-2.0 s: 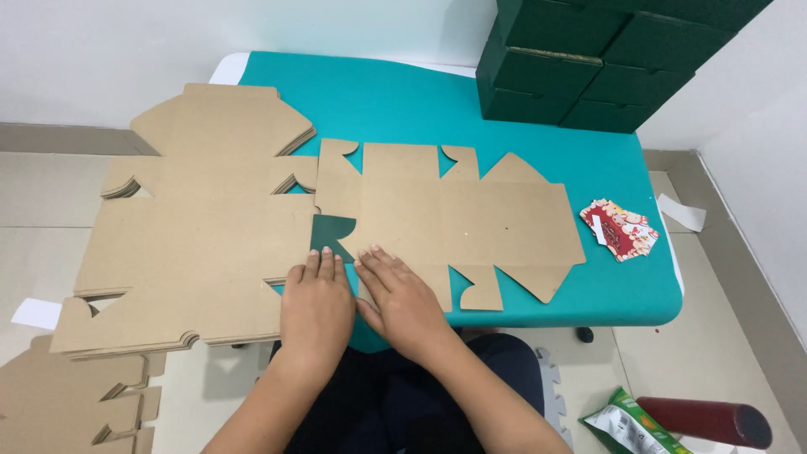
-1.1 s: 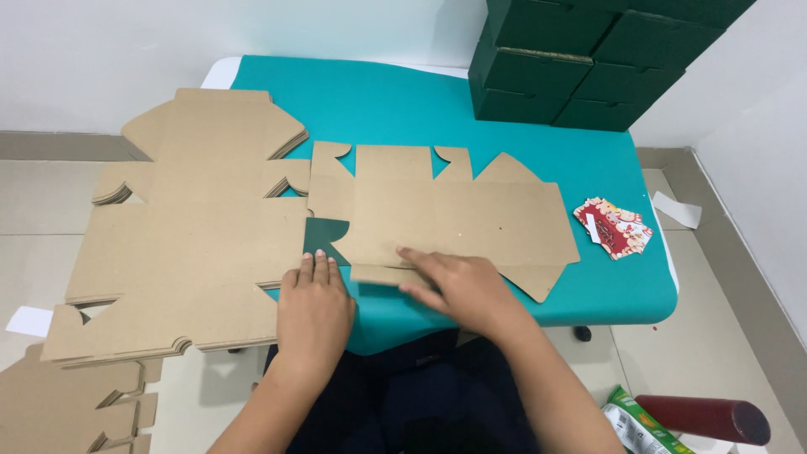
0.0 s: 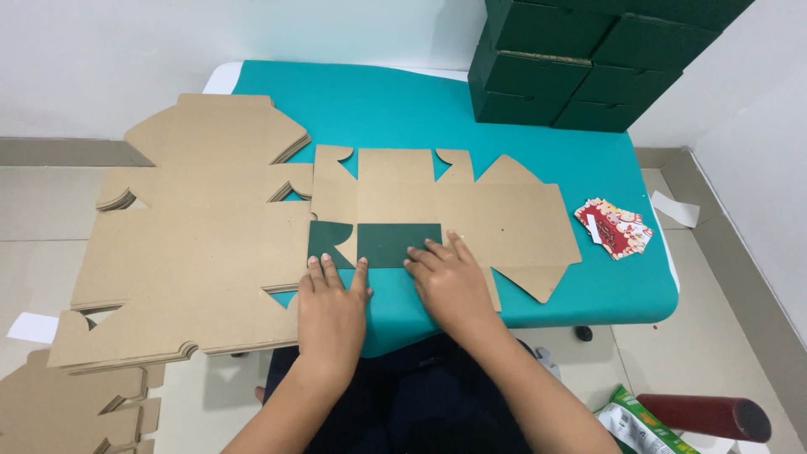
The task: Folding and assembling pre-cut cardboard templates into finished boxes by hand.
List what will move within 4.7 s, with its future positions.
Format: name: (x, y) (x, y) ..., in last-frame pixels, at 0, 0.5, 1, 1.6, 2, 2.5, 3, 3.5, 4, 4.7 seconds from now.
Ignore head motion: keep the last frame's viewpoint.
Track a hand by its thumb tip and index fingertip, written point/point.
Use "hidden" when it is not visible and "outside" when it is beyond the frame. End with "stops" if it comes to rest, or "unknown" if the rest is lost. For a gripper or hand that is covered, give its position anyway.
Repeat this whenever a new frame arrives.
left hand: (368, 290)/(364, 264) (371, 297)/(362, 259) (452, 278)/(442, 250) (449, 274)/(444, 249) (448, 274)/(449, 253) (450, 272)/(449, 250) (450, 270)/(449, 249) (441, 268)/(444, 246) (457, 277)/(453, 251) (459, 288)/(464, 253)
right hand: (414, 271)/(407, 266) (439, 284)/(435, 264) (442, 283)/(436, 265) (476, 300)/(460, 263) (483, 306)/(465, 266) (474, 312)/(464, 266) (472, 314)/(461, 263) (471, 308)/(458, 260) (504, 259)/(512, 252) (490, 285)/(474, 263)

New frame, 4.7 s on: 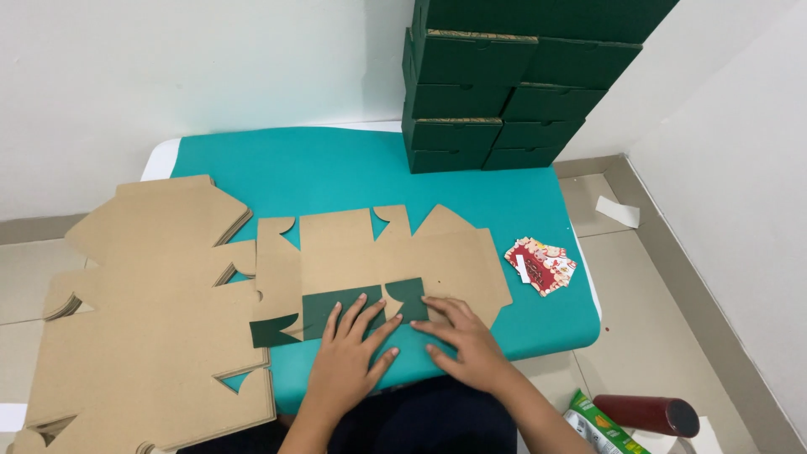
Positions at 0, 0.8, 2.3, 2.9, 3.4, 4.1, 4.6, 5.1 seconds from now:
green and brown cardboard box template: (380, 279) (380, 280) (385, 277) (383, 277) (382, 276) (388, 277) (419, 300) (405, 312)
left hand: (398, 350)/(401, 315) (398, 352)/(400, 315) (451, 353)/(431, 310) (454, 354)/(441, 311) (457, 358)/(441, 312) (455, 362)/(443, 321) (425, 374)/(439, 358) (304, 339)/(241, 311)
right hand: (425, 344)/(410, 324) (417, 333)/(417, 319) (441, 324)/(438, 313) (497, 316)/(492, 305) (472, 305)/(472, 277) (457, 227)/(458, 210) (509, 315)/(490, 312) (412, 391)/(416, 384)

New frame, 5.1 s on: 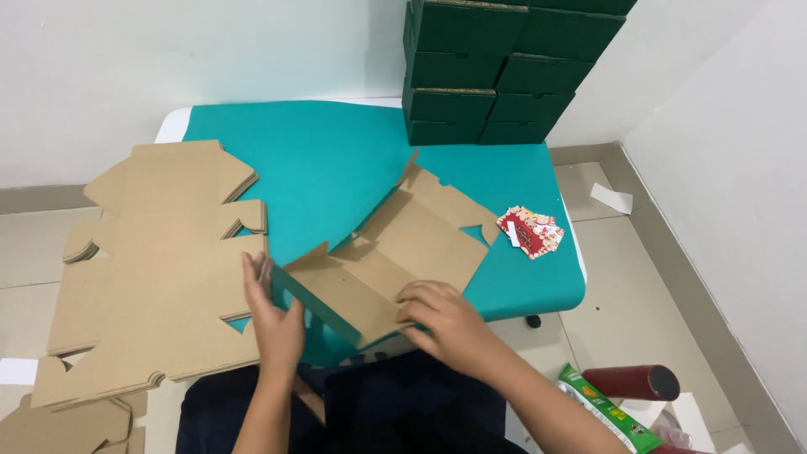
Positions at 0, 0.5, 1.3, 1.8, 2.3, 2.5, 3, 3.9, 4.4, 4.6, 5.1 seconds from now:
green and brown cardboard box template: (393, 259) (390, 241) (389, 240) (390, 241) (390, 235) stops
left hand: (300, 281)/(242, 255) (286, 304)/(277, 276) (347, 305)/(307, 275) (346, 302)/(332, 272) (349, 304)/(336, 268) (358, 304)/(336, 270) (370, 307)/(355, 265) (392, 297)/(379, 267) (391, 296)/(383, 270) (381, 298)/(397, 266) (396, 302)/(401, 267)
right hand: (398, 329)/(401, 323) (318, 275)/(314, 249) (346, 286)/(340, 270) (352, 313)/(346, 276) (368, 266)/(360, 252) (373, 260)/(375, 220) (373, 285)/(369, 268) (393, 293)/(398, 268) (418, 298)/(417, 270) (449, 245)/(457, 229) (416, 282)/(406, 270)

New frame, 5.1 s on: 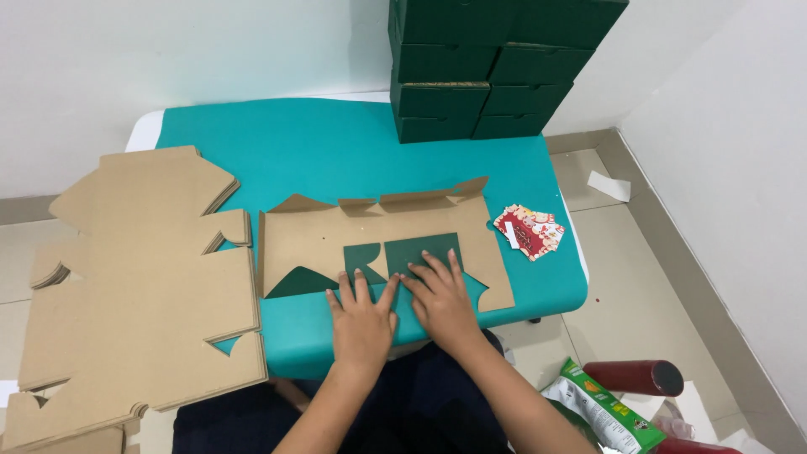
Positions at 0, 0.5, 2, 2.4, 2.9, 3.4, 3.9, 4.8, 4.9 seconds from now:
green and brown cardboard box template: (382, 241) (383, 240) (382, 236) (383, 236) (382, 232) (379, 196) (379, 185) stops
left hand: (392, 312)/(396, 274) (392, 312)/(395, 273) (390, 310)/(396, 271) (385, 306)/(382, 272) (411, 269)/(395, 235) (417, 223)/(415, 207) (416, 214)/(418, 205) (420, 217)/(421, 210) (423, 222)/(423, 212)
right hand: (412, 291)/(401, 279) (453, 280)/(447, 273) (486, 262)/(504, 249) (491, 260)/(502, 251) (481, 266)/(477, 250) (460, 225)/(461, 221) (458, 214)/(460, 212) (452, 214)/(440, 196) (447, 214)/(435, 197)

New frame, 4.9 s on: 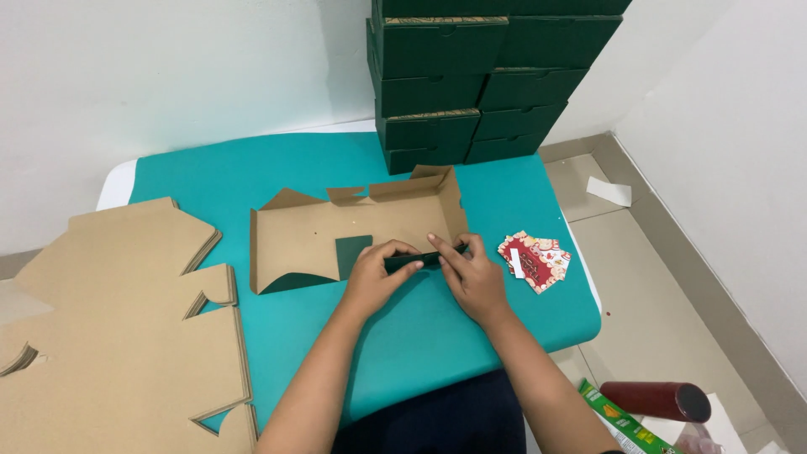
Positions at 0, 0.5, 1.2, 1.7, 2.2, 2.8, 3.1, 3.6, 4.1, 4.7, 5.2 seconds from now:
green and brown cardboard box template: (368, 227) (365, 226) (373, 222) (375, 218) (377, 218) (381, 218) (394, 214) (386, 235) (379, 254) (441, 235) (450, 212)
left hand: (420, 266)/(420, 254) (419, 260)/(416, 239) (357, 256)/(362, 237) (395, 250)/(408, 234) (407, 253)/(422, 232) (422, 256)/(430, 250) (401, 261)/(404, 267) (387, 262)/(382, 250) (402, 327)/(412, 304) (392, 297)/(404, 283) (404, 264)/(404, 241)
right hand: (445, 255)/(430, 237) (450, 252)/(437, 240) (457, 249)/(444, 239) (448, 251)/(438, 248) (448, 252)/(438, 250) (450, 255)/(445, 246) (498, 238)/(492, 216) (464, 253)/(446, 254) (468, 269)/(462, 250) (435, 284)/(435, 277) (452, 254)/(447, 244)

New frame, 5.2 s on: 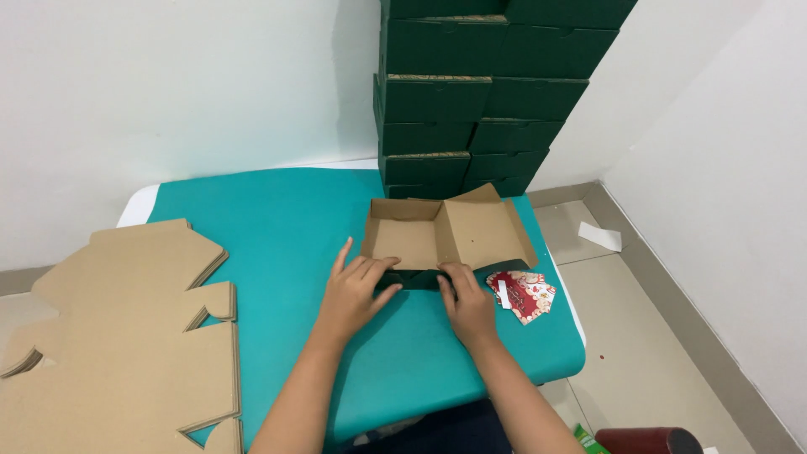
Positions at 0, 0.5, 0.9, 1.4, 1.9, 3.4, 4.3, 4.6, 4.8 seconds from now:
green and brown cardboard box template: (441, 237) (435, 239) (432, 242) (434, 239) (431, 240) (430, 239) (403, 270) (396, 265) (393, 247)
left hand: (396, 284)/(397, 262) (393, 288)/(394, 280) (395, 289)/(393, 280) (398, 284)/(392, 276) (397, 286)/(393, 277) (400, 280)/(405, 269) (363, 264)/(366, 245) (360, 266)/(360, 245) (355, 255)/(346, 231)
right hand: (442, 277)/(438, 267) (440, 275)/(440, 268) (437, 277)/(437, 271) (441, 271)/(440, 266) (425, 280)/(416, 268) (432, 283)/(417, 271) (434, 293)/(426, 296) (455, 275)/(452, 271) (467, 252)/(448, 243)

